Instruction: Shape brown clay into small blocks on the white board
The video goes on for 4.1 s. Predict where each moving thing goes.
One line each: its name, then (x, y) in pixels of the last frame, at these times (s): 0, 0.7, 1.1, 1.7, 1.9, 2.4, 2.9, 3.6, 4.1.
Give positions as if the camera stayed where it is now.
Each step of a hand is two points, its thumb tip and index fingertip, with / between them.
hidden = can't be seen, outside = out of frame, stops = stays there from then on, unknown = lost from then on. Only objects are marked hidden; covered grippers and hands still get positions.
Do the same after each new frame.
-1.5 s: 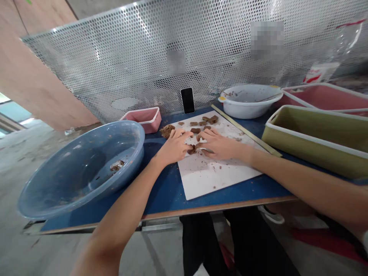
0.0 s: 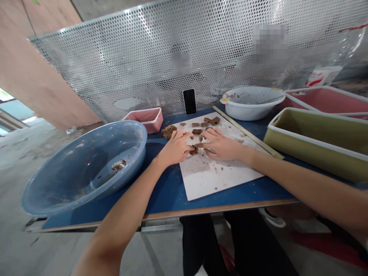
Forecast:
small brown clay lump: (194, 151) (193, 150) (193, 149) (192, 149) (190, 148) (186, 145) (184, 142) (187, 142) (201, 144)
left hand: (189, 149)/(194, 152) (193, 156)/(196, 134) (195, 155)/(197, 135) (193, 154)/(194, 137) (193, 152)/(193, 136) (189, 150)/(188, 134) (187, 147)/(186, 133) (192, 146)/(189, 133) (207, 149)/(204, 135)
right hand: (206, 149)/(196, 148) (204, 147)/(197, 144) (203, 146)/(199, 145) (204, 146)/(198, 144) (204, 146)/(198, 144) (204, 146)/(199, 145) (203, 148)/(199, 148) (211, 131)/(208, 131) (212, 131)/(208, 132)

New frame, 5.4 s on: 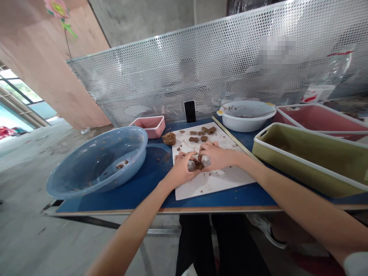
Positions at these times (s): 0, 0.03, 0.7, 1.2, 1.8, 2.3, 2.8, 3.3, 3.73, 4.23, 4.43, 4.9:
left hand: (199, 172)/(198, 155) (199, 172)/(198, 155) (199, 172)/(197, 154) (191, 162)/(193, 154) (189, 164)/(193, 157) (189, 165)/(193, 157) (189, 165)/(194, 157) (188, 164)/(193, 157) (188, 165)/(194, 157) (189, 167)/(195, 158) (188, 165)/(193, 158) (197, 171)/(197, 159)
right hand: (202, 171)/(205, 163) (202, 171)/(205, 163) (202, 171)/(203, 163) (200, 162)/(200, 162) (200, 163)/(201, 163) (201, 163)/(201, 163) (202, 161)/(201, 162) (200, 163)/(201, 163) (200, 170)/(200, 164) (200, 170)/(199, 165) (201, 170)/(198, 163) (209, 158)/(203, 161)

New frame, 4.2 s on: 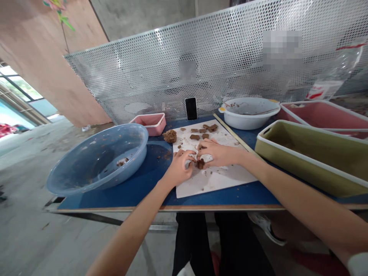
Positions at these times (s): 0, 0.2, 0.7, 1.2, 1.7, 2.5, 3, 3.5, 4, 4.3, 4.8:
left hand: (190, 165)/(196, 156) (188, 163)/(194, 156) (199, 169)/(198, 156) (200, 169)/(201, 156) (205, 171)/(204, 153) (191, 158)/(197, 150) (191, 160)/(198, 153) (191, 160)/(198, 153) (200, 170)/(203, 154) (202, 171)/(204, 154) (199, 166)/(203, 152)
right hand: (202, 168)/(200, 163) (202, 168)/(199, 161) (210, 155)/(204, 159) (209, 154)/(204, 157) unknown

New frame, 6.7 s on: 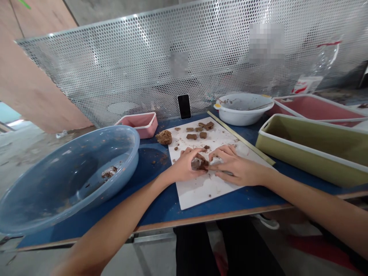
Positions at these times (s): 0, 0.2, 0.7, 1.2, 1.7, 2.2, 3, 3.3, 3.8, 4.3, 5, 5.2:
left hand: (206, 174)/(208, 150) (206, 173)/(208, 151) (206, 173)/(207, 150) (205, 173)/(205, 149) (206, 172)/(205, 149) (206, 173)/(205, 149) (202, 170)/(199, 144) (194, 164)/(194, 146) (186, 167)/(197, 149) (185, 165)/(195, 149) (184, 164)/(193, 152) (184, 165)/(194, 152)
right hand: (216, 174)/(204, 171) (217, 174)/(206, 172) (217, 174)/(204, 169) (217, 172)/(205, 166) (219, 170)/(211, 168) (220, 165)/(214, 165) (219, 165)/(213, 165) (217, 168)/(210, 167) (213, 171)/(207, 165) (212, 169)/(207, 163) stops

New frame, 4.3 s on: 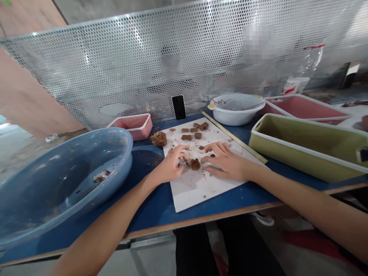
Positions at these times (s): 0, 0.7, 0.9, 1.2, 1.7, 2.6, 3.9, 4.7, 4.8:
left hand: (180, 167)/(190, 151) (178, 166)/(188, 153) (179, 167)/(188, 153) (178, 165)/(187, 153) (184, 162)/(187, 150) (172, 149)/(176, 148) (179, 145)/(177, 158) (185, 151)/(185, 158) (185, 151)/(185, 157)
right hand: (206, 170)/(202, 164) (206, 171)/(200, 163) (205, 171)/(199, 164) (206, 172)/(200, 166) (208, 169)/(205, 164) (203, 157)/(203, 156) (185, 155)/(183, 149) (184, 155)/(182, 153) (185, 155)/(182, 154)

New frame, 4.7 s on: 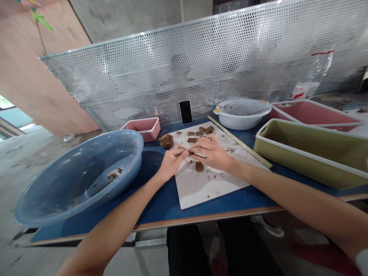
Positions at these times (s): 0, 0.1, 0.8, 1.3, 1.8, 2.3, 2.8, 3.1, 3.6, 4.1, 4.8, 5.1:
left hand: (191, 152)/(191, 158) (191, 152)/(191, 158) (191, 150)/(189, 156) (186, 146)/(185, 155) (177, 141)/(177, 150) (178, 142)/(177, 151) (178, 143)/(177, 151) (178, 144)/(178, 151) (181, 148)/(180, 148) stops
right hand: (190, 155)/(188, 154) (191, 156)/(188, 155) (192, 155)/(189, 155) (194, 146)/(196, 147) (194, 145)/(198, 150) (196, 144)/(199, 152) (196, 144)/(198, 151) (196, 144)/(198, 152) (195, 147)/(193, 147) (197, 146)/(192, 144) (195, 144)/(195, 140) (198, 143)/(194, 142)

